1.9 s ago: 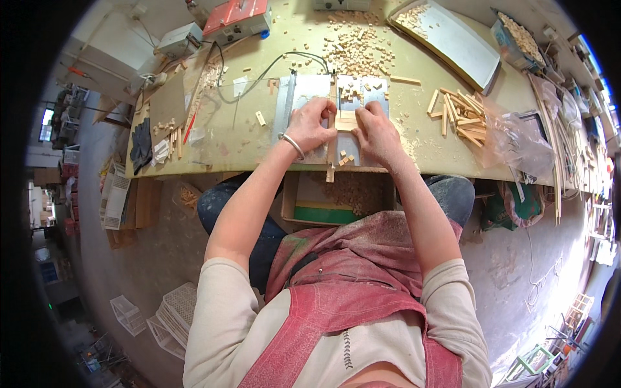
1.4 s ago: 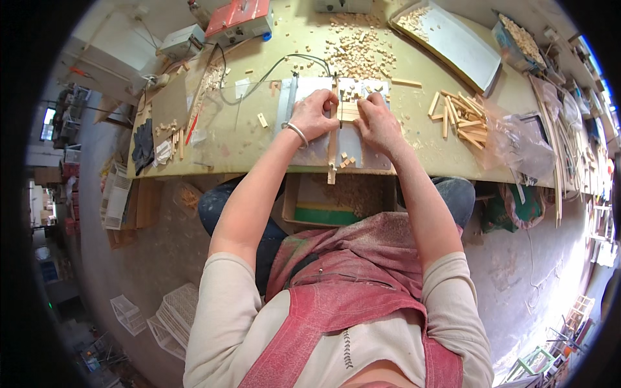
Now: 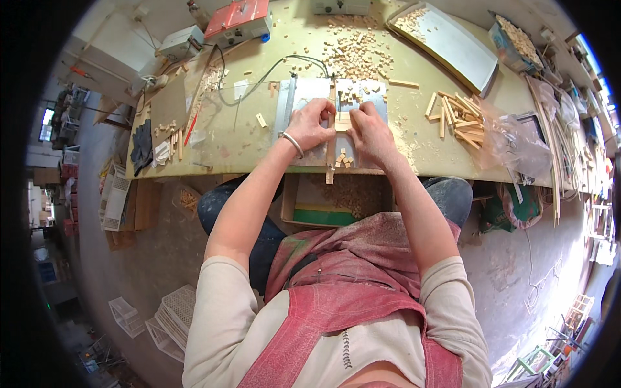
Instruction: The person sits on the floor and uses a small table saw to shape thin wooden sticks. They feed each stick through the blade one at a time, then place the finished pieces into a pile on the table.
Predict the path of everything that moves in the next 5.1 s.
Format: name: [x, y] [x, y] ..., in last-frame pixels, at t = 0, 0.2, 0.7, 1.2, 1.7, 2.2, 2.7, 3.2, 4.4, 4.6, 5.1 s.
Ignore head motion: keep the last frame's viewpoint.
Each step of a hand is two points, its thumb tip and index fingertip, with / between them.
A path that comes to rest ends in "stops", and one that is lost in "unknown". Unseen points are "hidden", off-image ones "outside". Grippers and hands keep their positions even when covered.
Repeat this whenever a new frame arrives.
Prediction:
bundle of short wooden sticks: [343, 121] [343, 118] [350, 116] [340, 137] [341, 125] [342, 113] [344, 135] [341, 138] [348, 130] [343, 136] [341, 136]
left hand: [333, 132]/[330, 114] [333, 128]/[331, 110] [332, 141]/[330, 123] [330, 146]/[330, 128] [331, 136]/[330, 117] [333, 123]/[330, 106] [329, 153]/[330, 135] [331, 147]/[329, 129] [331, 152]/[331, 134] [332, 150]/[330, 131] [331, 146]/[330, 129]
right hand: [349, 132]/[354, 121] [349, 128]/[354, 115] [353, 126]/[359, 115] [349, 144]/[350, 136] [351, 134]/[350, 124] [350, 122]/[348, 108] [350, 142]/[351, 132] [350, 145]/[351, 134] [353, 140]/[357, 132] [349, 147]/[354, 139] [350, 147]/[351, 129]

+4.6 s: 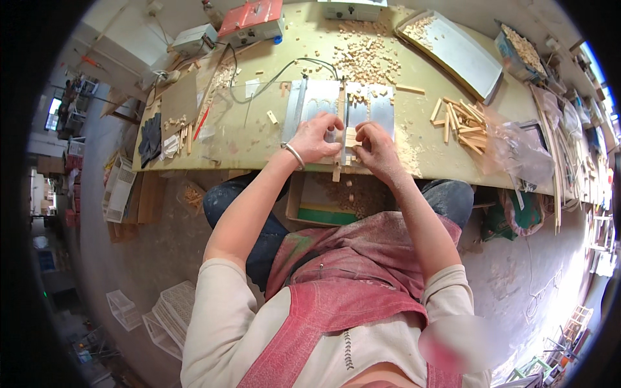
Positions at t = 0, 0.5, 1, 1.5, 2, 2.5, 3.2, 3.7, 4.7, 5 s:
bundle of short wooden sticks: [350, 137] [348, 137] [349, 127] [350, 114] [350, 142] [347, 140] [348, 123] [348, 113] [345, 140] [346, 135]
left hand: [339, 150]/[338, 132] [339, 147]/[338, 130] [338, 136]/[338, 118] [341, 124]/[339, 107] [338, 153]/[337, 138] [338, 149]/[337, 133] [339, 133]/[339, 115] [340, 126]/[339, 108] [341, 149]/[337, 131] [340, 144]/[338, 127]
right hand: [356, 148]/[361, 140] [356, 148]/[358, 131] [356, 137]/[359, 123] [356, 124]/[358, 108] [356, 151]/[359, 134] [353, 150]/[353, 134] [354, 134]/[354, 119] [354, 122]/[354, 108] [352, 148]/[352, 130] [387, 142]/[393, 125]

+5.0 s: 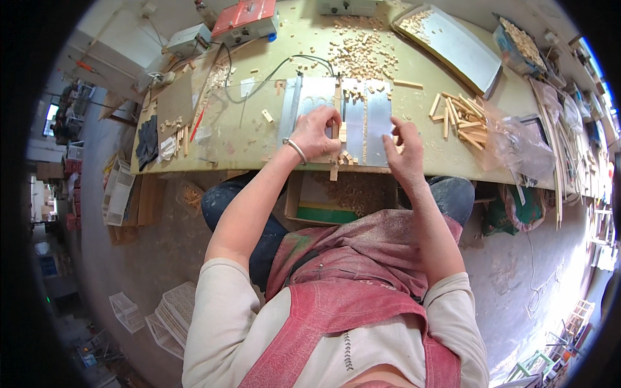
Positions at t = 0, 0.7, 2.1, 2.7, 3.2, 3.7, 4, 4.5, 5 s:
bundle of short wooden sticks: [343, 132] [342, 118] hidden hidden hidden hidden hidden hidden hidden
bundle of thin wooden sticks: hidden hidden hidden hidden [452, 119] [444, 127] [437, 111] [440, 121] [442, 122]
left hand: [337, 142]/[335, 124] [337, 128]/[335, 110] [333, 164]/[337, 162] [232, 182]/[227, 168] [231, 189]/[226, 176] [231, 191]/[227, 180] [233, 190]/[230, 179] stops
right hand: [385, 139]/[390, 121] [446, 154]/[458, 140] [354, 184]/[345, 175] [447, 125]/[461, 114] [445, 127]/[452, 129] [439, 120]/[448, 131] [429, 116]/[441, 120] [444, 120]/[452, 130] [444, 139]/[449, 138]

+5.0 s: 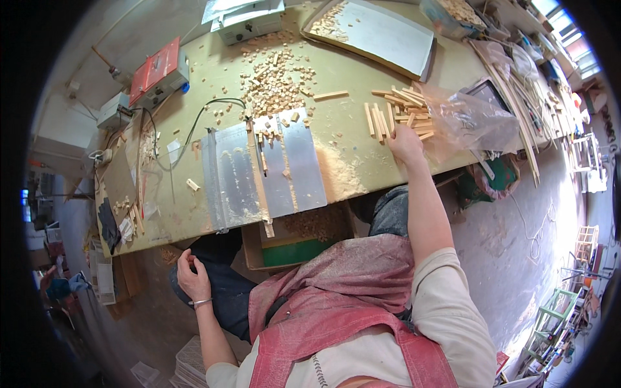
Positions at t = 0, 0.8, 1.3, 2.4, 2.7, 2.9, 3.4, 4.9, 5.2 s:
bundle of thin wooden sticks: [380, 121] [370, 114] [382, 115] [377, 122] [377, 122] [374, 117] [298, 196] [290, 189] [291, 187]
left hand: [194, 259]/[189, 250] [194, 259]/[187, 249] [196, 259]/[191, 251] [197, 259]/[193, 252] [196, 259]/[193, 253] [197, 258]/[194, 251] [202, 254]/[199, 246] [279, 205]/[270, 181] [277, 203]/[268, 181]
right hand: [387, 140]/[393, 136] [366, 128]/[384, 116] [385, 127]/[389, 124] [381, 127]/[387, 121] [375, 133]/[391, 123] [374, 129]/[385, 114] [316, 204]/[303, 182] [301, 164]/[303, 144] [309, 191]/[302, 166]

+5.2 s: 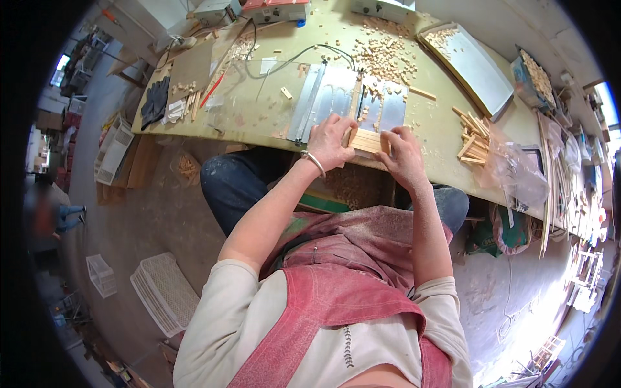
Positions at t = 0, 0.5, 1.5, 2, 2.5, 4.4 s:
bundle of thin wooden sticks: [368, 142] [365, 138] [366, 128] [367, 121] [369, 114] [365, 117]
left hand: [349, 149]/[351, 128] [348, 145]/[350, 123] [348, 133]/[349, 116] [350, 127]/[350, 109] [352, 119]/[352, 102] [350, 123]/[351, 108]
right hand: [381, 153]/[385, 130] [377, 152]/[381, 132] [378, 140]/[382, 125] [378, 133]/[384, 117] [380, 126]/[385, 110] [376, 129]/[380, 113]

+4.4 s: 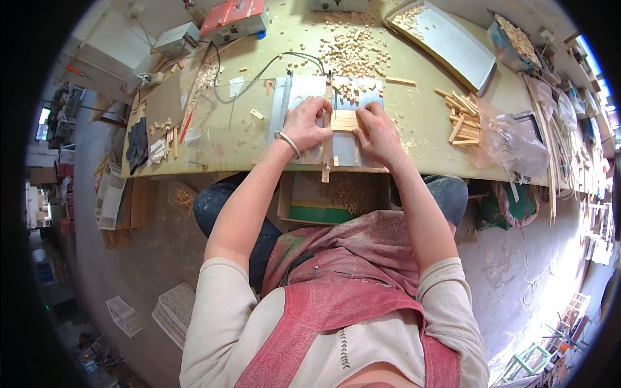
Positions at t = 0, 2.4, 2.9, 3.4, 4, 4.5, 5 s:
bundle of thin wooden sticks: [343, 120] [343, 108] [340, 138] [338, 137] [339, 122] [339, 113] [345, 127]
left hand: [329, 130]/[327, 114] [330, 121]/[327, 104] [324, 150]/[322, 130] [327, 146]/[326, 128] [329, 133]/[326, 115] [329, 123]/[326, 104] [326, 155]/[325, 136]
right hand: [357, 131]/[358, 113] [353, 117]/[354, 100] [347, 146]/[350, 131] [347, 147]/[349, 128] [346, 133]/[349, 116] [346, 123]/[350, 109] [351, 137]/[353, 118]

